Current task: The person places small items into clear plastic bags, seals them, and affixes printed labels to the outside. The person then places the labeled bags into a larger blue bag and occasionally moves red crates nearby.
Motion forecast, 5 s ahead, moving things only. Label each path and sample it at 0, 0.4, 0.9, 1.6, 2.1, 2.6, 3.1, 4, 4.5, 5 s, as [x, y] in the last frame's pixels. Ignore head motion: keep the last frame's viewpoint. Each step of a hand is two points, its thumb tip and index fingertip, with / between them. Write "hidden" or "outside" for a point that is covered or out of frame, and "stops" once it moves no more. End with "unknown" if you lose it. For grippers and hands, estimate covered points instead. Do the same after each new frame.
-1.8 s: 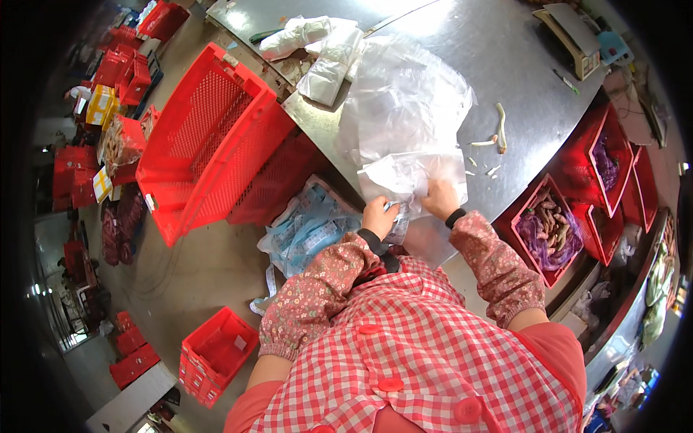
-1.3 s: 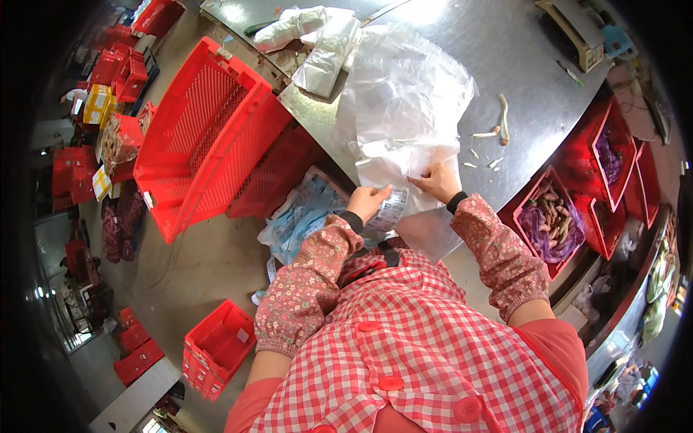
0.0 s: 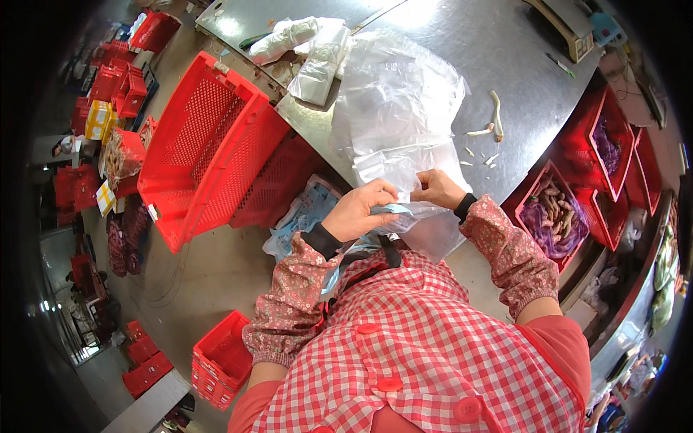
strip of printed labels on blue backing: [398, 216] [390, 218] [388, 224] [380, 208] [386, 213] [405, 223] [401, 216] [388, 215] stops
clear plastic bag: [403, 173] [406, 181] [407, 158] hidden hidden hidden hidden hidden hidden hidden
clear plastic bag: hidden hidden [409, 187] [409, 187] [409, 187] [407, 176] [407, 168] [411, 139] hidden hidden
left hand: [393, 217]/[395, 208] [386, 220]/[391, 207] [384, 224]/[382, 216] [370, 199]/[367, 209] [382, 211]/[372, 210] [399, 227]/[399, 222] [397, 219]/[398, 210] [389, 183]/[381, 196] [384, 209]/[372, 206] [389, 206]/[382, 198]
right hand: [408, 194]/[416, 193] [425, 159]/[425, 173] [411, 217]/[403, 209] [404, 217]/[396, 196] [402, 218]/[395, 191] [415, 154]/[417, 156] [421, 155]/[425, 170] [403, 215]/[394, 191] [405, 218]/[397, 190] [408, 217]/[400, 186]

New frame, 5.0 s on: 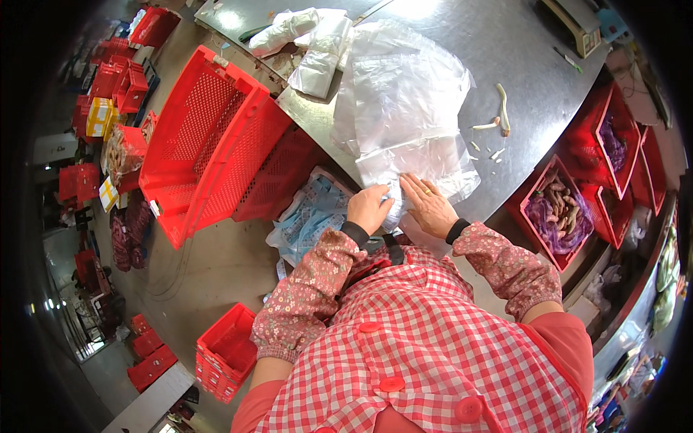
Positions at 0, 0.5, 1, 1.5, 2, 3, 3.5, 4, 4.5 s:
strip of printed labels on blue backing: [391, 212] [394, 208] [395, 204] [333, 257] [209, 335] [397, 203] [429, 178] [408, 206] [409, 278]
clear plastic bag: [417, 171] [413, 172] [416, 171] [412, 174] [401, 182] [407, 170] stops
left hand: [393, 200]/[386, 192] [395, 187]/[389, 180] [396, 205]/[381, 199] [330, 265]/[324, 254] [206, 344]/[208, 337] [401, 183]/[402, 193] [391, 228]/[415, 230] [439, 365]/[449, 366] [419, 352]/[417, 357]
right hand: [413, 212]/[404, 180] [448, 181]/[444, 159] [417, 207]/[406, 183] [423, 175]/[424, 171] [424, 180]/[419, 160] [424, 152]/[415, 147] [458, 119]/[449, 114] [423, 150]/[411, 150] [391, 214]/[386, 214]

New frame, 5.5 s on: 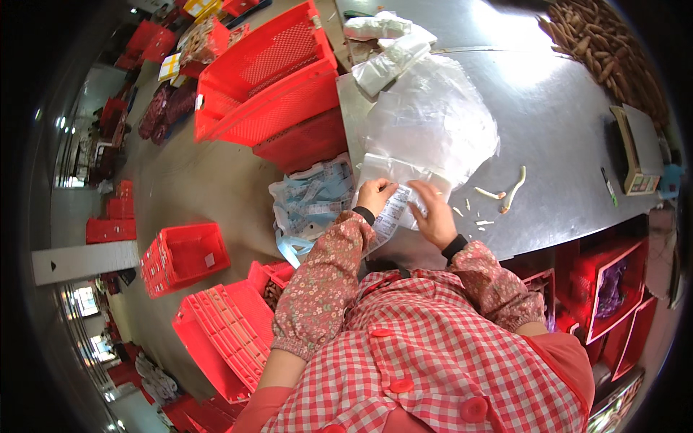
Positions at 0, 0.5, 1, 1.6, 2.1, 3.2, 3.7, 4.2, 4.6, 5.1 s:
strip of printed labels on blue backing: [388, 216] [379, 231] [385, 232] [407, 195] [407, 202] [389, 221] [375, 218] [384, 204] [378, 212] [377, 218]
clear plastic bag: hidden hidden hidden [405, 185] [405, 185] [402, 188] [405, 185] [417, 141] hidden hidden
left hand: [397, 184]/[392, 188] [393, 208]/[382, 208] [391, 221]/[385, 218] [409, 197]/[399, 193] [407, 174]/[400, 182] [389, 217]/[378, 208] [372, 211]/[372, 206] [386, 192]/[384, 190] [381, 182]/[377, 184] [386, 201]/[372, 191]
right hand: [412, 205]/[414, 182] [403, 219]/[401, 193] [413, 179]/[414, 179] [415, 198]/[418, 203] [411, 220]/[405, 195] [411, 218]/[407, 186] [413, 188]/[415, 188] [454, 127]/[453, 116] [401, 217]/[395, 192] [400, 217]/[395, 191]

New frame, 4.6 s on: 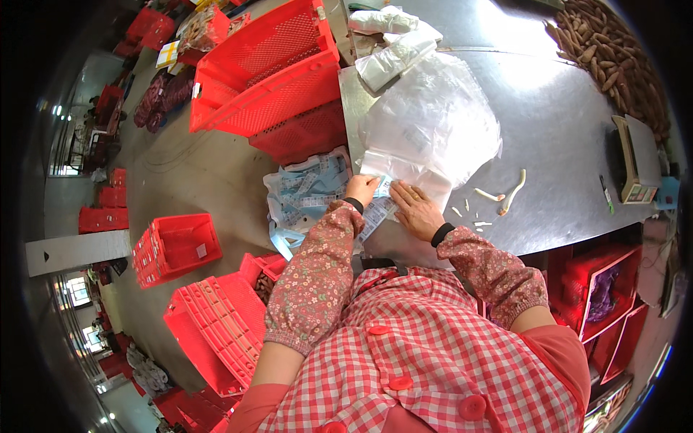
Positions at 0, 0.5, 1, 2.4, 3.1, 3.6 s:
strip of printed labels on blue backing: [376, 208] [375, 214] [378, 235] [387, 227] [382, 206] [369, 215]
left hand: [379, 178]/[375, 180] [384, 197]/[370, 187] [380, 230]/[381, 227] [395, 216]/[391, 206] [390, 185]/[380, 183] [369, 194]/[358, 202]
right hand: [399, 214]/[394, 189] [398, 215]/[394, 188] [409, 188]/[411, 186] [406, 203]/[402, 179] [408, 196]/[403, 179] [397, 217]/[393, 194]

